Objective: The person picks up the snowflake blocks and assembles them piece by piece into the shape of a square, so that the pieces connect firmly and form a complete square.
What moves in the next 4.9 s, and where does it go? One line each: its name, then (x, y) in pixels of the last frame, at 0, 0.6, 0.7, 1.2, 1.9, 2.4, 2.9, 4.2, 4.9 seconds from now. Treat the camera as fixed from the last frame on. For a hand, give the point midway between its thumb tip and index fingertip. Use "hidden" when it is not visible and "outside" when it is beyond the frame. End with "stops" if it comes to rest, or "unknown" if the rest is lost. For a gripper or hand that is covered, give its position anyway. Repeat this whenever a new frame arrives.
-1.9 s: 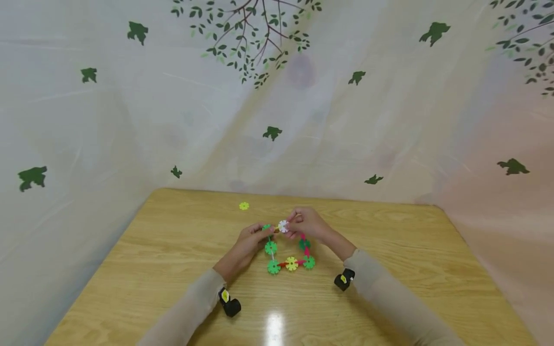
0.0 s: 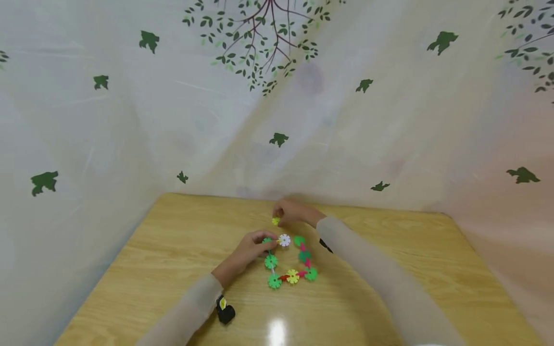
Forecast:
yellow snowflake block: (276, 221) (304, 228) (304, 229) (301, 237) stops
left hand: (278, 242) (285, 238) (288, 238) (290, 239) (291, 237) (294, 235) stops
right hand: (277, 222) (305, 230) (305, 230) (303, 238) stops

